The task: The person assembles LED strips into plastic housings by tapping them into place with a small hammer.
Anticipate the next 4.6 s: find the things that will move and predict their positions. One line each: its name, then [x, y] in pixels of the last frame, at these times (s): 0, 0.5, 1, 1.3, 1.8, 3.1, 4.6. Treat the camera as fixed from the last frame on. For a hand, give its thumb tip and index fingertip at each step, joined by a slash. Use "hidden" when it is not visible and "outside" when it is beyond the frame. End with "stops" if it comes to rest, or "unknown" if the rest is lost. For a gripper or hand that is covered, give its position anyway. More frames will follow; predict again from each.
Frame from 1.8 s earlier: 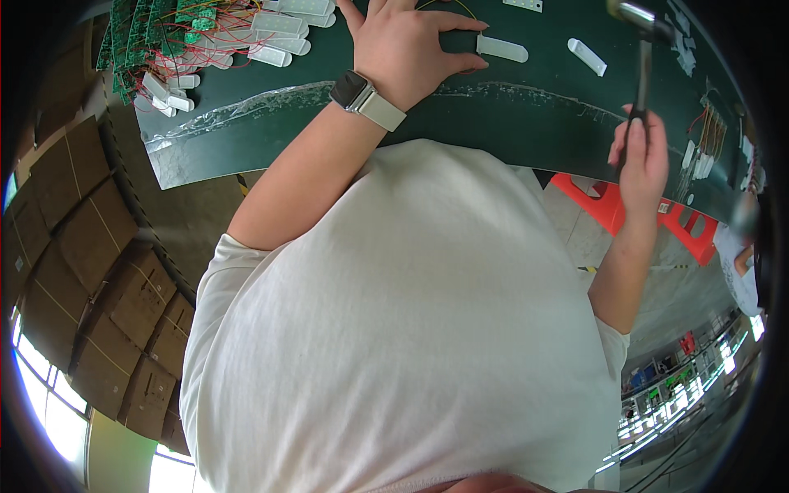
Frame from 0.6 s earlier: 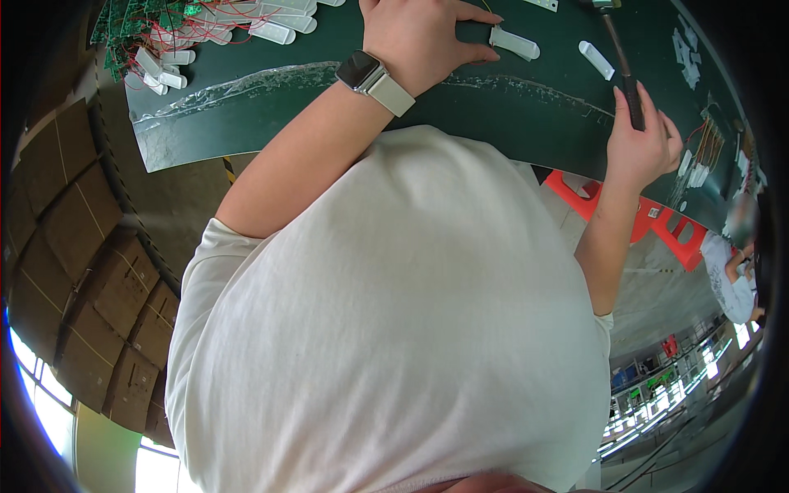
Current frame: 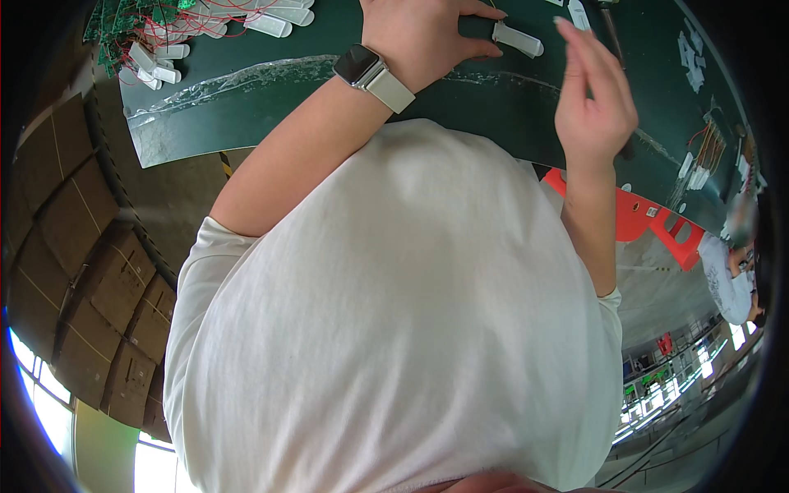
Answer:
small hammer with black handle: [618, 49] [618, 49] [618, 49] [618, 49] [630, 89] [663, 104] [657, 104]
white plastic housing with wired LED strip: [518, 39] [518, 38] [519, 40] [517, 41] [520, 42] [469, 64] [469, 64]
left hand: [482, 47]/[493, 16] [481, 44]/[492, 14] [482, 44]/[492, 14] [481, 45]/[491, 15] [483, 47]/[494, 15] [475, 42]/[485, 11] outside
right hand: [566, 46]/[564, 24] [518, 48]/[518, 27] [517, 49]/[524, 28] [595, 63]/[619, 50] [620, 128]/[608, 113] [653, 128]/[665, 127] [572, 55]/[583, 25]

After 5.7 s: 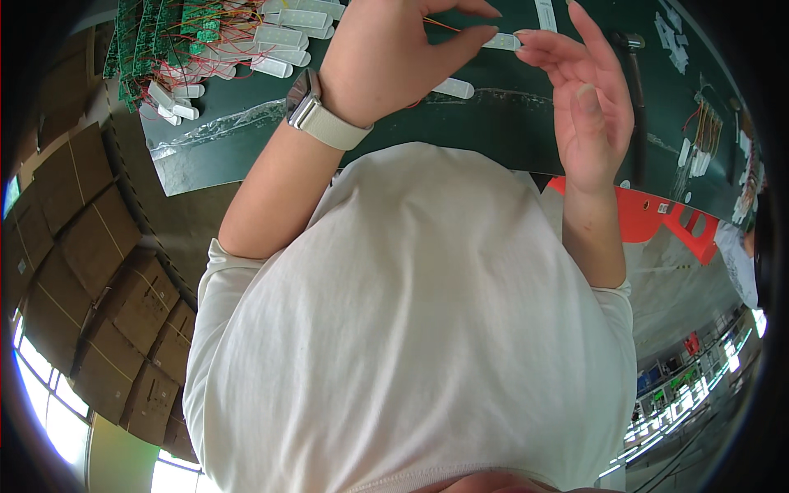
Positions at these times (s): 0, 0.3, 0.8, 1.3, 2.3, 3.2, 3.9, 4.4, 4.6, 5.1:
left hand: [477, 32]/[484, 13] [481, 76]/[502, 45] [483, 76]/[512, 46] [544, 81]/[529, 59] [526, 74]/[511, 58] [504, 58]/[491, 75] [560, 90]/[538, 54] outside [431, 26]/[437, 11] [456, 33]/[449, 30]
right hand: [594, 88]/[570, 7] [629, 177]/[601, 4] [702, 133]/outside [673, 96]/outside [687, 143]/[576, 9] [636, 209]/[582, 19] [685, 143]/[601, 28] [631, 119]/[587, 58] [532, 74]/[535, 37] [501, 50]/[493, 38]

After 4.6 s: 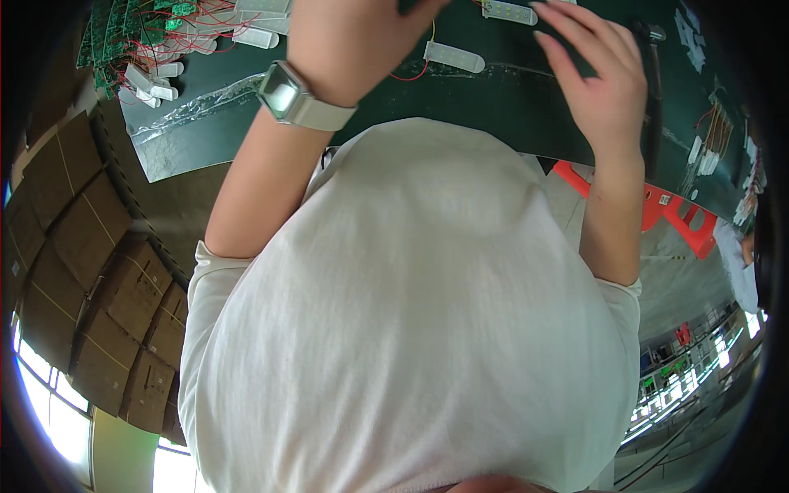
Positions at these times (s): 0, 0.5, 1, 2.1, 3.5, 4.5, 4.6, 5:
white plastic housing: [509, 12] [505, 9] [507, 8] [497, 0] [499, 0] [489, 2] [496, 1] [496, 11]
left hand: outside [465, 1]/outside [462, 0]/[449, 3] [463, 2]/outside [467, 13]/outside [449, 19]/outside [453, 21]/outside [466, 29]/outside
right hand: [549, 51]/[554, 13] [514, 24]/[507, 10] [512, 23]/[504, 7] [504, 13]/[503, 0] [510, 20]/[507, 6] [637, 12]/[647, 4] unknown

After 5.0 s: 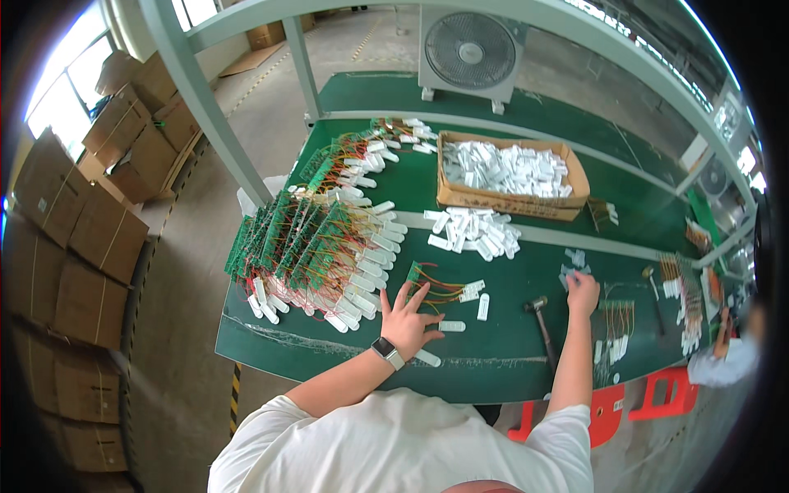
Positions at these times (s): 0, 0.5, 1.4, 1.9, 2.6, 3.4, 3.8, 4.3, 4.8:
small hammer with black handle: [545, 333] [545, 333] [545, 333] [545, 333] [545, 333] [541, 326] [539, 322] [458, 337] [485, 337]
small translucent plastic piece: [572, 279] [580, 268] [527, 319] [504, 315] [453, 320] hidden hidden hidden hidden
right hand: [568, 278]/[576, 273] [576, 271]/[580, 270] [527, 323]/[528, 311] [506, 322]/[508, 312] [452, 328]/[452, 316] [507, 320]/[520, 299] [546, 334]/[549, 328] [481, 348]/[481, 339] [502, 350]/[503, 342]

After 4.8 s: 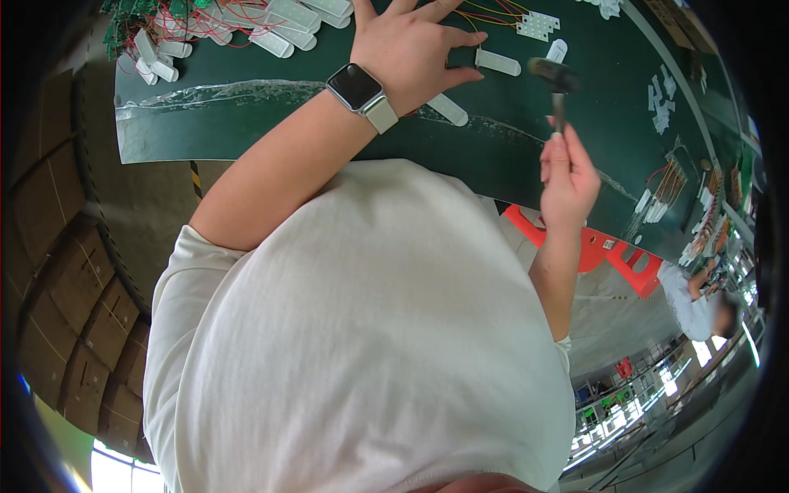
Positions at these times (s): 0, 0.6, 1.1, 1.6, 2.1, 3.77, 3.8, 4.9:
small hammer with black handle: [558, 117] [620, 144] stops
white plastic housing: [556, 53] [556, 53] [564, 58] [566, 86] [561, 62] [522, 48] stops
green circuit board with wires and LED strips: hidden [395, 13] [371, 38] outside hidden hidden hidden hidden
left hand: [459, 63]/[470, 29] [386, 47]/[395, 5] [387, 61]/[392, 33] [463, 19]/[455, 17] [456, 12]/[449, 11] [457, 17]/[453, 16] stops
right hand: [552, 134]/[553, 121] [585, 101]/[594, 88] [538, 56]/[552, 33] [542, 81]/[538, 58] [548, 44]/[559, 46] [519, 57]/[518, 31] [519, 57]/[519, 30] [511, 59]/[507, 44]

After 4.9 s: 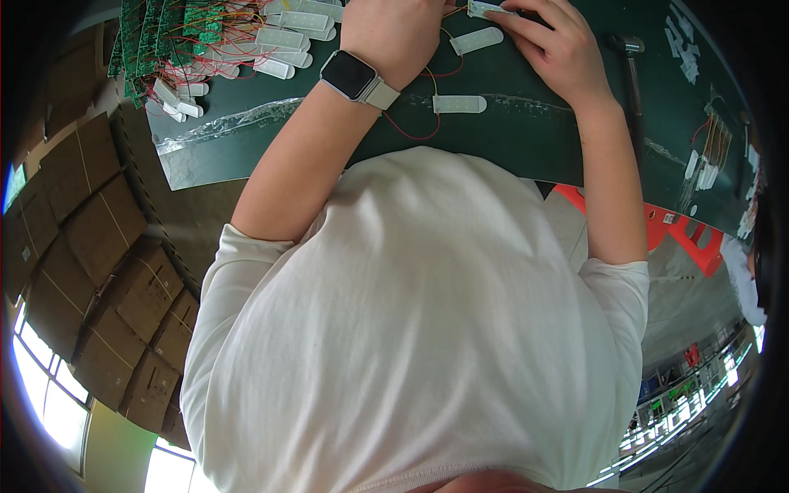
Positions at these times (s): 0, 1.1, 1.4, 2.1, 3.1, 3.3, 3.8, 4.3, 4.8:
left hand: [446, 2]/[441, 1] [451, 6]/[445, 5] [451, 10]/[444, 5] [453, 4]/outside [456, 14]/outside [460, 18]/outside [465, 21]/outside [457, 13]/outside [460, 15]/outside
right hand: [512, 29]/[499, 13] [506, 30]/[498, 16] [509, 27]/[492, 15] [500, 19]/[487, 8] [498, 18]/[488, 7] [498, 19]/[489, 8] [502, 18]/[489, 6] [498, 17]/[487, 6] [501, 13]/outside

